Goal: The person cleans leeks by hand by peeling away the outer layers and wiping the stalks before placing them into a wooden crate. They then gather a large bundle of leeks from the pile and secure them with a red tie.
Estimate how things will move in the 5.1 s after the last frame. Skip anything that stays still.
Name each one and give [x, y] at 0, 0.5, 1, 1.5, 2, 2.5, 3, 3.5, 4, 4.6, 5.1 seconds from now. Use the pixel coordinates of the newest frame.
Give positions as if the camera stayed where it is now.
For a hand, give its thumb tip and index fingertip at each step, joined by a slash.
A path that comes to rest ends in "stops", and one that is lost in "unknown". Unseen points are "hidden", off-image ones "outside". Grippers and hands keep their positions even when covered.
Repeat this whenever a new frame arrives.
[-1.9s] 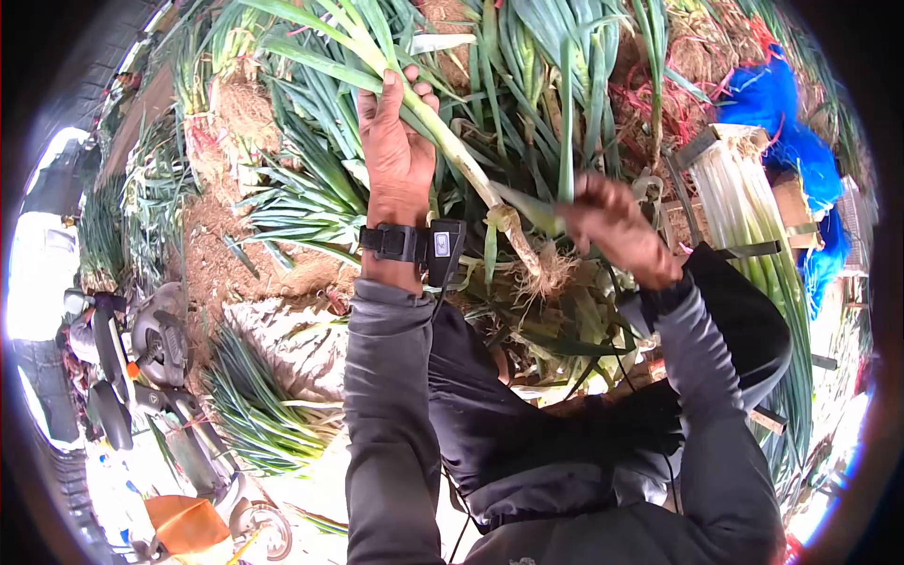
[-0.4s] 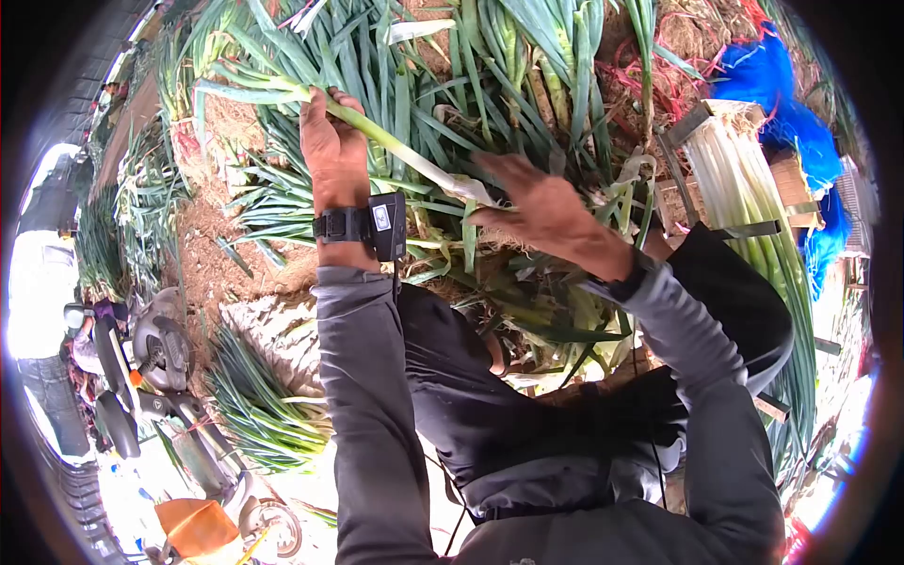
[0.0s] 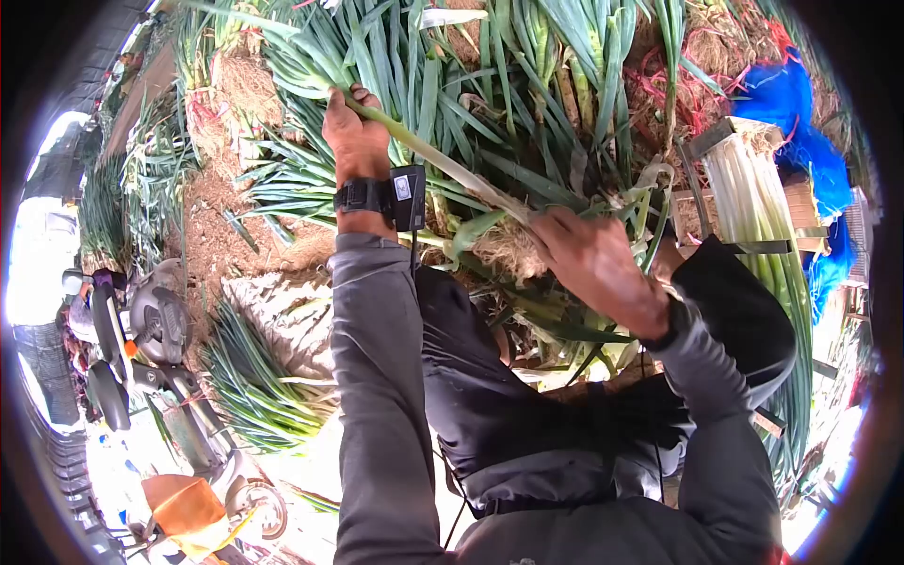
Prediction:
leek with curved white stalk: [403, 136] [393, 115] [405, 122] [413, 79] [447, 79] [424, 108] [375, 112] [385, 109] [377, 96] [374, 164] [275, 229]
left hand: [325, 89]/[338, 84] [323, 60]/[345, 44] [335, 55]/[353, 40] [354, 41]/[395, 28] [392, 29]/[443, 15] [357, 33]/[407, 7] [298, 60]/[326, 32] [301, 74]/[331, 71] [324, 66]/[319, 70] [291, 121]/[301, 122] [214, 214]/[217, 215]
right hand: [542, 242]/[546, 232] [534, 181]/[528, 170] [575, 286]/[566, 271] [542, 112]/[537, 89] [477, 109]/[473, 97] [558, 209]/[553, 219] [540, 225]/[551, 204] [566, 210]/[564, 181] [556, 288]/[541, 277] [510, 276]/[509, 262] [598, 245]/[601, 243]

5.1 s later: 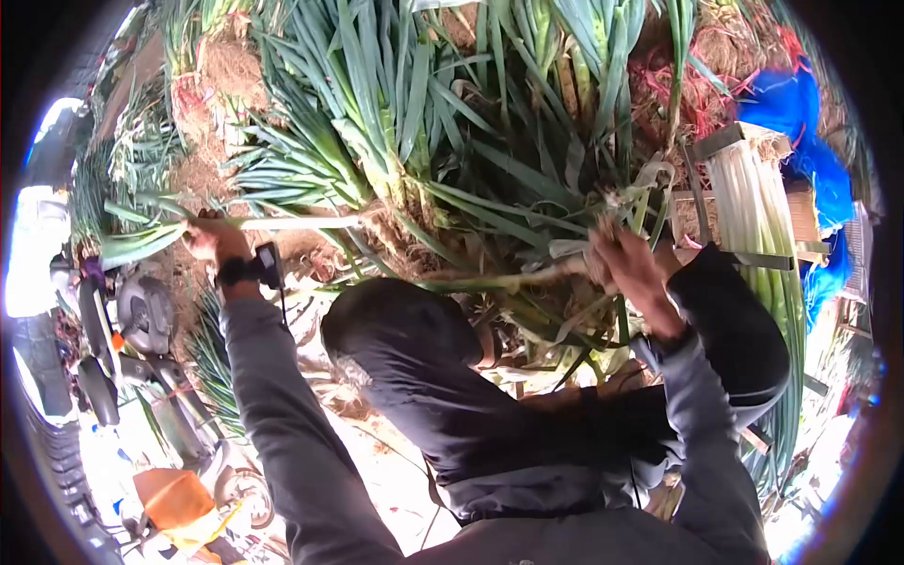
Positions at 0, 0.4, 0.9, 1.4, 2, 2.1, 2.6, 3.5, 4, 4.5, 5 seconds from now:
leek with curved white stalk: [254, 223] [237, 401] [253, 386] hidden hidden hidden hidden hidden hidden hidden hidden
thin leek: hidden hidden [357, 212] [379, 113] [403, 98] [415, 96] [400, 85] [376, 126] [380, 138] [350, 136] [326, 119]
left hand: [192, 210]/[195, 210] [198, 387]/[207, 385] [227, 355]/[232, 349] [351, 73]/[373, 65] [365, 50]/[351, 55] [378, 46]/[361, 51] [375, 49]/[347, 65] [286, 69]/[306, 62] [280, 98]/[298, 94] [253, 105]/[261, 94] [248, 82]/[265, 65]
right hand: [593, 252]/[596, 249] [514, 277]/[501, 263] [490, 225]/[484, 214] [505, 204]/[501, 174] [586, 258]/[580, 238] [576, 232]/[574, 207] [524, 232]/[524, 222] [585, 224]/[585, 207] [526, 262]/[518, 257] [656, 356]/[641, 359] [550, 242]/[550, 229]

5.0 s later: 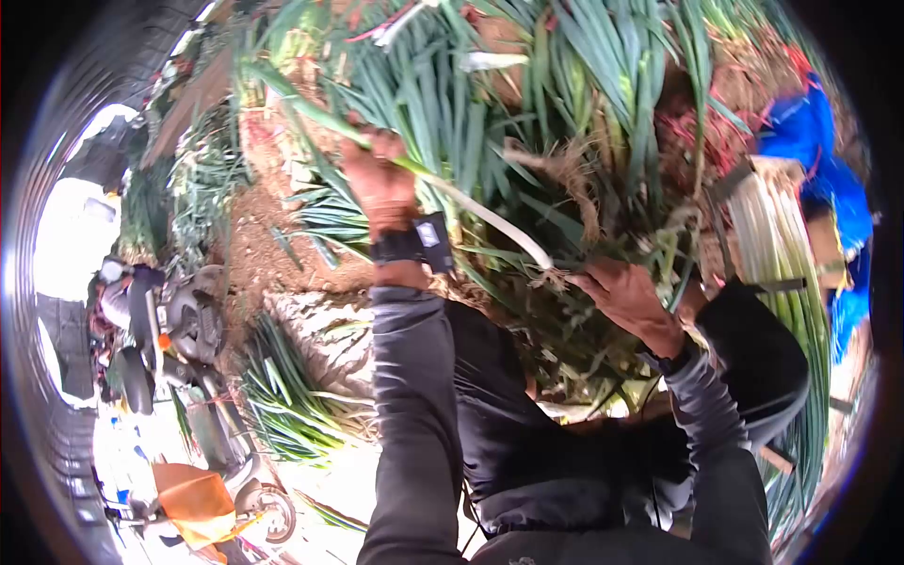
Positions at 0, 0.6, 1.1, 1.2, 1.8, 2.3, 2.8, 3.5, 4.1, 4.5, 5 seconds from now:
thin leek: [410, 167] [457, 166] [272, 325] [282, 364] [328, 341] stops
thick leek with broad leaves: hidden hidden hidden hidden [445, 214] [490, 179] [594, 158] [536, 148] [451, 149] [520, 135] [453, 148]
left hand: [344, 128]/[359, 116] [391, 122]/[409, 116] [238, 303]/[239, 305] [249, 341]/[250, 342] [358, 353]/[362, 353] [393, 246]/[402, 245] [486, 128]/[503, 118] [480, 93]/[495, 84] [411, 105]/[410, 99] [515, 108]/[501, 97] [437, 104]/[431, 100]
right hand: [583, 274]/[584, 264] [599, 125]/[595, 140] [615, 225]/[623, 214] [568, 230]/[570, 218] [445, 275]/[450, 265] [533, 211]/[538, 215] [697, 257]/[666, 247] [582, 187]/[581, 193] [614, 327]/[610, 307] [526, 159]/[536, 121] [624, 271]/[624, 262]

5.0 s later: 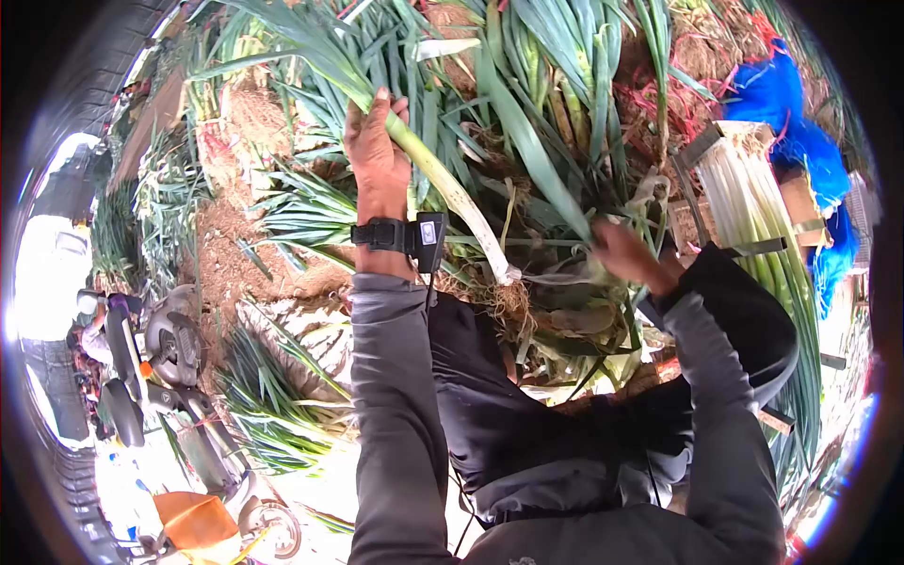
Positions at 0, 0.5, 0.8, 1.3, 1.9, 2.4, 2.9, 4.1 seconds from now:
thick leek with broad leaves: [403, 137] [451, 124] [477, 124] [498, 125] [491, 139] [452, 121] [447, 126] [444, 141]
left hand: [383, 94]/[377, 91] [416, 78]/[441, 76] [442, 76]/[475, 71] [468, 83]/[484, 72] [462, 90]/[466, 86] [436, 86]/[420, 78] [374, 82]/[410, 65] [380, 79]/[393, 77]
right hand: [594, 246]/[593, 236] [501, 130]/[497, 118] [487, 110]/[483, 97] [496, 135]/[510, 110] [491, 136]/[498, 125] [507, 139]/[512, 139] [558, 207]/[553, 179] [516, 181]/[511, 179]

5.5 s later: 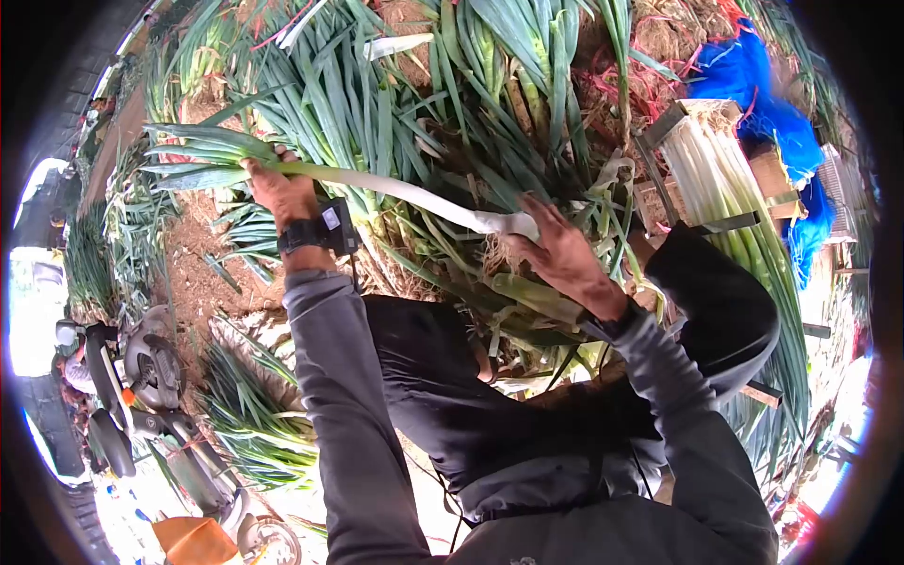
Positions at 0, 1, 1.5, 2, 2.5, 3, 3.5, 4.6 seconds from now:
thick leek with broad leaves: [332, 175] [336, 177] [345, 186] [349, 176] [335, 125] [415, 90] [431, 96] [479, 101]
left hand: [241, 158]/[259, 150] [251, 157]/[272, 144] [265, 159]/[285, 152] [272, 159]/[286, 165] [270, 134]/[279, 123] [363, 74]/[369, 70] [408, 69]/[426, 61] [377, 71]/[401, 65]
right hand: [511, 245]/[522, 210] [547, 272]/[552, 225] [488, 278]/[471, 274] [645, 377]/[635, 362] [520, 265]/[512, 233] [471, 125]/[483, 108] [463, 96]/[467, 105] [500, 97]/[485, 89]

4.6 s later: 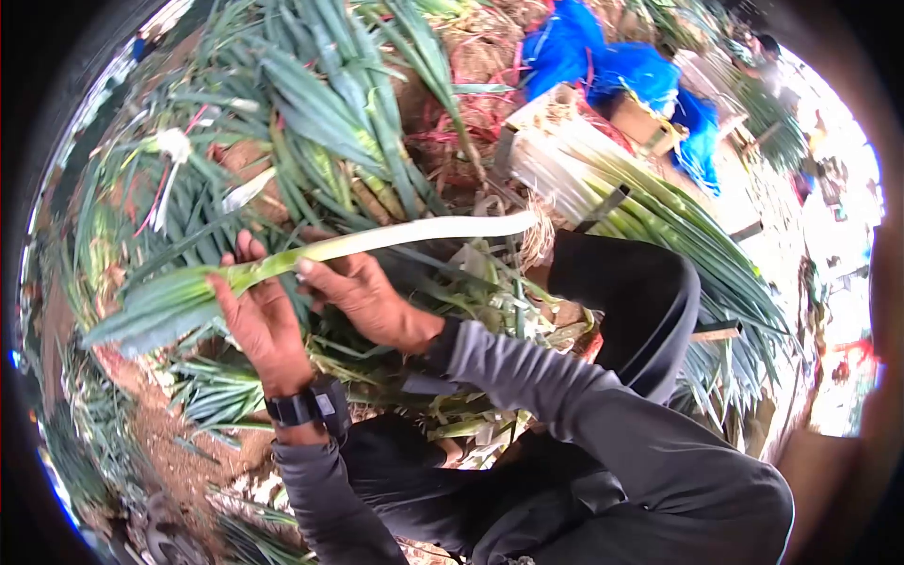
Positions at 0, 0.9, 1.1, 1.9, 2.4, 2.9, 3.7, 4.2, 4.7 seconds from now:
thick leek with broad leaves: [304, 257] [721, 172] [676, 202] [643, 191] hidden hidden hidden hidden hidden
leek with muddy stalk: hidden hidden hidden hidden hidden [297, 351] [287, 355] [241, 309] [253, 206]
left hand: [215, 275]/[232, 256] [376, 226]/[388, 218] [396, 242]/[408, 236] [373, 239]/[382, 231] [194, 347]/[200, 335] [169, 401]/[172, 390] [173, 391]/[174, 376] [171, 383]/[176, 372] [184, 341]/[189, 325]
right hand: [305, 262]/[297, 252] [707, 171]/[705, 166] [678, 214]/[681, 211] [657, 195]/[659, 192] [386, 281]/[385, 274] [309, 376]/[313, 366] [283, 377]/[291, 362] [235, 315]/[236, 305] [225, 184]/[240, 179]

